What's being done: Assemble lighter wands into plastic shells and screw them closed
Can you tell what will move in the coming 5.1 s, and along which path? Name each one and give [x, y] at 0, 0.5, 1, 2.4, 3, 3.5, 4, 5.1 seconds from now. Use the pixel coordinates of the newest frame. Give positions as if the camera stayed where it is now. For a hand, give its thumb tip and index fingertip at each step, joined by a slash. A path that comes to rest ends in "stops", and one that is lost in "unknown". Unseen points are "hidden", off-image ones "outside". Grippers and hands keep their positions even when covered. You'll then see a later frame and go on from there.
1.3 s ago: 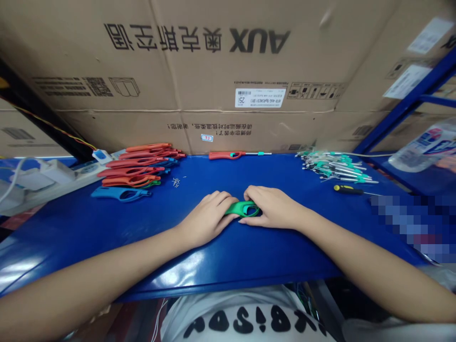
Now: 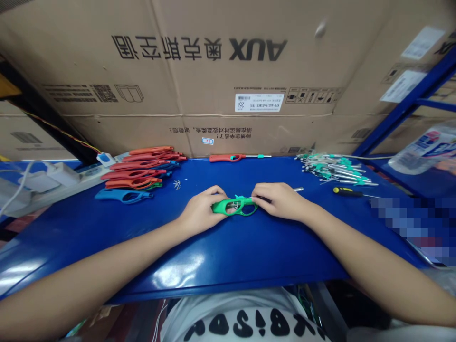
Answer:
green plastic lighter shell: [234, 205] [227, 192] [217, 178] [232, 215] [211, 217] [162, 165] [151, 152] [137, 155]
red lighter shell half: [226, 158] [226, 158] [226, 158] [226, 158] [226, 158] [225, 175] [232, 216] [233, 211]
metal lighter wand with wires: [276, 195] [266, 186] [259, 181] [326, 154] hidden hidden hidden hidden
metal lighter wand with wires: [259, 156] [259, 156] [259, 156] [259, 156] [258, 155] [265, 172] [276, 199] hidden
left hand: [234, 210]/[232, 207] [222, 198]/[227, 196] [234, 191]/[231, 190] [233, 228]/[234, 207] [193, 221]/[213, 217] [154, 172]/[164, 162] [140, 157]/[150, 151] [231, 220]/[239, 207]
right hand: [252, 199]/[254, 203] [257, 188]/[263, 195] [254, 187]/[260, 192] [322, 157]/[322, 156] [274, 164]/[262, 154] [240, 181]/[242, 178] [247, 224]/[250, 206] [246, 223]/[243, 206]

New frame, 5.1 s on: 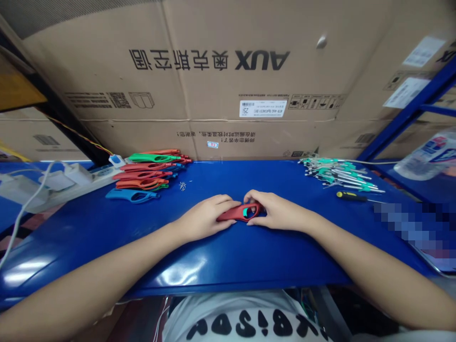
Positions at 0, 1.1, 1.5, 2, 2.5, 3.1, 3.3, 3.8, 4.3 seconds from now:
red lighter shell half: [237, 212] [218, 197] [226, 209] [226, 209] [217, 190] [227, 209] [225, 205] [223, 208] [228, 208]
metal lighter wand with wires: hidden [274, 199] [277, 196] [270, 199] [273, 174] [263, 208] [269, 205] [268, 204] [265, 196]
left hand: [235, 221]/[242, 208] [228, 205]/[230, 198] [237, 216]/[232, 212] [238, 212]/[234, 210] [236, 198]/[234, 196] [243, 214]/[243, 212] [238, 210]/[239, 207] [232, 207]/[229, 211] [229, 216]/[232, 200]
right hand: [249, 224]/[246, 208] [252, 199]/[252, 202] [254, 198]/[259, 203] [252, 196]/[255, 204] [264, 176]/[269, 181] [244, 212]/[241, 212] [251, 206]/[250, 209] [246, 214]/[246, 211] [263, 196]/[260, 196]

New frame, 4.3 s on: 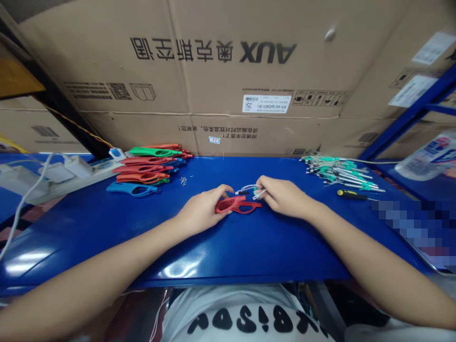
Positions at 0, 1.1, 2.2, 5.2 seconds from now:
red lighter shell half: [229, 203] [239, 211] [231, 213] [144, 148]
yellow and black screwdriver: [354, 194] [354, 194] [306, 179] [309, 176]
left hand: [229, 211]/[233, 196] [233, 218]/[248, 208] [224, 218]/[230, 213] [142, 143]/[150, 134]

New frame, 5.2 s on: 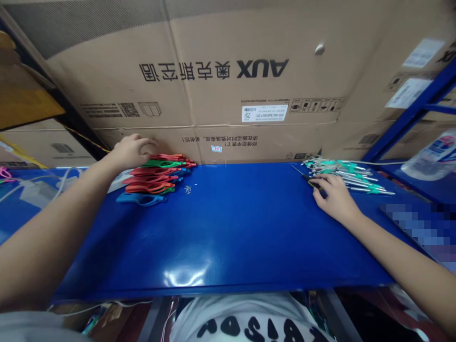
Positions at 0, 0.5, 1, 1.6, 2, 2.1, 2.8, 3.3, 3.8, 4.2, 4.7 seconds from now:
red lighter shell half: [151, 160] [146, 175] [149, 173] [241, 214] [258, 190] [258, 201] [262, 220] stops
red lighter shell half: hidden hidden hidden hidden [241, 202] [233, 205] [251, 204] stops
metal lighter wand with wires: hidden hidden hidden hidden hidden hidden hidden [371, 190] [363, 196] [359, 186] [357, 184]
left hand: [149, 155]/[157, 146] [158, 184]/[157, 179] [165, 175]/[163, 176] [241, 228]/[244, 211] [231, 212]/[239, 202] [232, 210]/[239, 201] [244, 233]/[250, 221] [243, 233]/[250, 220] [245, 235]/[251, 221] [250, 239]/[255, 220] [242, 231]/[251, 220]
right hand: [313, 187]/[308, 182] [311, 190]/[305, 187] [310, 190]/[305, 186] [253, 222]/[252, 221] [278, 186]/[280, 190] [277, 193]/[281, 198] [366, 194]/[368, 191] [363, 193]/[367, 193] [362, 198]/[365, 198] [356, 191]/[357, 190] [352, 184]/[353, 183]

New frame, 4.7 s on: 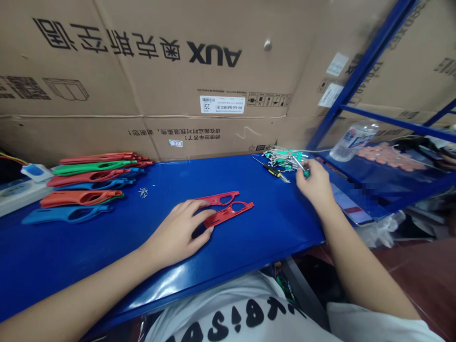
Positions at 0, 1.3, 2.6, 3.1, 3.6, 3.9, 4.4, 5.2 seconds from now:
red lighter shell half: [228, 214] [207, 209] [206, 221] stops
metal lighter wand with wires: [303, 169] [231, 190] [229, 195] [221, 202] [220, 207] [219, 208] [218, 212] [239, 198]
left hand: [211, 228]/[218, 215] [208, 212]/[208, 195] [197, 206]/[203, 195] [204, 213]/[209, 206] [206, 215]/[211, 211] [207, 214]/[211, 212] [212, 218]/[213, 222] [210, 225]/[214, 200]
right hand: [300, 169]/[300, 168] [224, 192]/[221, 191] [225, 199]/[222, 197] [220, 207]/[217, 205] [218, 212]/[215, 208] [219, 212]/[215, 208] [220, 216]/[211, 216] [234, 202]/[228, 203]

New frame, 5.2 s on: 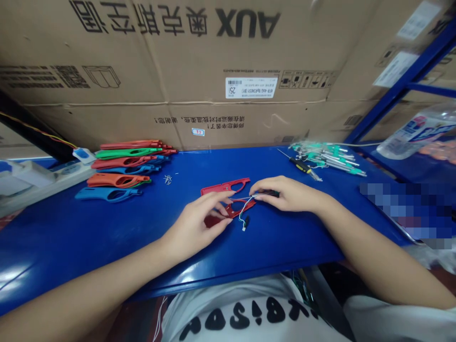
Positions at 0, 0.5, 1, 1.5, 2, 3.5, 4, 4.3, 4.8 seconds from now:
red lighter shell half: [228, 213] [229, 211] [229, 212] [227, 211] [232, 211] [232, 210] [231, 208] [233, 208] [242, 207]
metal lighter wand with wires: [262, 194] [261, 187] [264, 210] [266, 200] [264, 195] [266, 196] [266, 195] [267, 195] [273, 193]
left hand: [230, 220]/[236, 194] [232, 215]/[225, 199] [225, 208]/[232, 202] [223, 222]/[233, 206] [224, 213]/[231, 212] [226, 213]/[234, 209] [223, 210]/[231, 206] [224, 207]/[231, 203] [232, 208]/[240, 204]
right hand: [257, 198]/[249, 197] [254, 191]/[248, 186] [261, 218]/[251, 218] [260, 207]/[253, 208] [258, 200]/[251, 200] [259, 206]/[257, 202] [259, 205]/[260, 204] [259, 203]/[259, 203] [268, 200]/[265, 201]

